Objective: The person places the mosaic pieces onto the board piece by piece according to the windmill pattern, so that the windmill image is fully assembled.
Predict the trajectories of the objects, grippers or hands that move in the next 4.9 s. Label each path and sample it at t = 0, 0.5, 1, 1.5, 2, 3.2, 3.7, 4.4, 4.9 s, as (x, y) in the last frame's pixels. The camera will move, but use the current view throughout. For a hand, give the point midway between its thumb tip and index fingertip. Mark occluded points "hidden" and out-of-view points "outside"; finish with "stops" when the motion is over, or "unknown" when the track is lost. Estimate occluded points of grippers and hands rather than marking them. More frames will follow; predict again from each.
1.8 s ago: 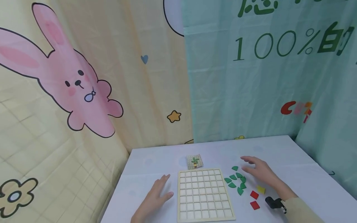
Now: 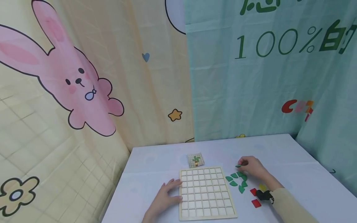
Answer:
green quarter-circle mosaic piece: (238, 166) (234, 163) (223, 165) (212, 171) (206, 174) (202, 177) stops
right hand: (238, 168) (234, 165) (223, 165) (211, 171) (204, 174) (202, 175) (201, 176) (202, 176) (205, 173)

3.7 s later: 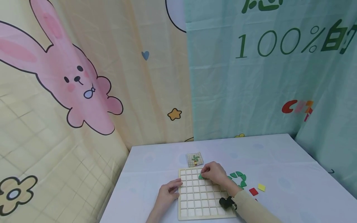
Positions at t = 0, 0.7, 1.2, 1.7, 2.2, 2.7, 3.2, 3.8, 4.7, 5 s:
green quarter-circle mosaic piece: (233, 175) (233, 175) (233, 175) (233, 175) (233, 175) (233, 175) (233, 175) (233, 175) (229, 173) (224, 174)
right hand: (200, 176) (201, 175) (204, 173) (214, 171) (229, 171) (233, 175) (233, 177) (234, 178) (229, 175) (224, 176)

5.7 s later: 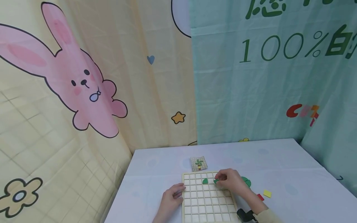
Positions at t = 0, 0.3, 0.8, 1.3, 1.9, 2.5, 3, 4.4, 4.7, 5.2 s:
green quarter-circle mosaic piece: (216, 181) (212, 182) (208, 186) stops
right hand: (215, 183) (211, 184) (208, 186) (206, 185) (205, 187) (205, 187) (210, 181) (244, 179) stops

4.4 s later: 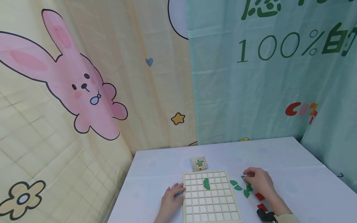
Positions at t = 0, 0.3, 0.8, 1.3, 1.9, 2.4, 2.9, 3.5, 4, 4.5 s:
green quarter-circle mosaic piece: (244, 178) (244, 177) (244, 177) (243, 178) (242, 179) (240, 178) (236, 178) (227, 179) (223, 180) (218, 182)
right hand: (244, 178) (244, 179) (245, 180) (244, 180) (242, 179) (240, 178) (236, 177) (227, 178) (222, 179) (218, 181)

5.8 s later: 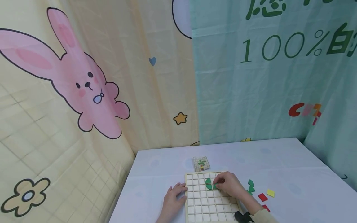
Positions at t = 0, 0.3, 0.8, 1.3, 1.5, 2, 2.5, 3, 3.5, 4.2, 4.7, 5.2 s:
right hand: (214, 187) (214, 187) (214, 186) (222, 181) (225, 181) (235, 180) (235, 184) (235, 185) (235, 185) (235, 185) (234, 183) (229, 182)

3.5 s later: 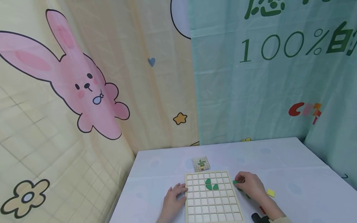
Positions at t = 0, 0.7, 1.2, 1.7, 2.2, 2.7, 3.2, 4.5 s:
green quarter-circle mosaic piece: (235, 183) (235, 183) (233, 182) (229, 181) (222, 182) (220, 184) stops
right hand: (235, 185) (235, 185) (233, 183) (229, 182) (221, 182) (220, 185) stops

